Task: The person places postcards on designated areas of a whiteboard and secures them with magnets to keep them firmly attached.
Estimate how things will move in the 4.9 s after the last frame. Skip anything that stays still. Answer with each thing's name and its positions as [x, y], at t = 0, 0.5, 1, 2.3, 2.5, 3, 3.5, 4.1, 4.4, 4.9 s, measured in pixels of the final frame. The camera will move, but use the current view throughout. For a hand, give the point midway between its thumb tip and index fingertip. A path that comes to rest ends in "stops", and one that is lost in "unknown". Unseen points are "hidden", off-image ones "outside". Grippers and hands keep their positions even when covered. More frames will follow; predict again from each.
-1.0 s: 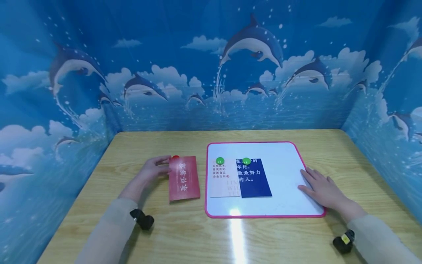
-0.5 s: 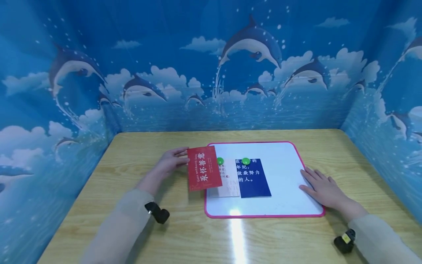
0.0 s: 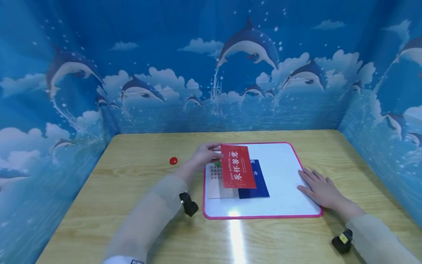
red postcard: [237, 166] [261, 171] [272, 175] [280, 179] stops
left hand: [222, 149] [247, 152] [258, 156] [267, 154] [263, 148] [231, 143] [211, 143] [184, 148] [175, 155] [171, 160]
right hand: [298, 179] [297, 179] [298, 180] [302, 175] [298, 178] [284, 187] [284, 185] [283, 191] stops

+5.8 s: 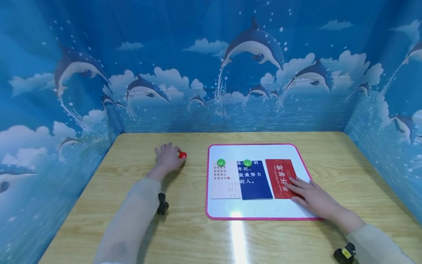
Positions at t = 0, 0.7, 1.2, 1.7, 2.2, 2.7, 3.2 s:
red round magnet: [183, 155] [210, 148] [240, 149] [259, 150] [273, 154] [281, 158] hidden
left hand: [182, 156] [210, 150] [240, 150] [260, 151] [273, 155] [281, 158] [280, 159]

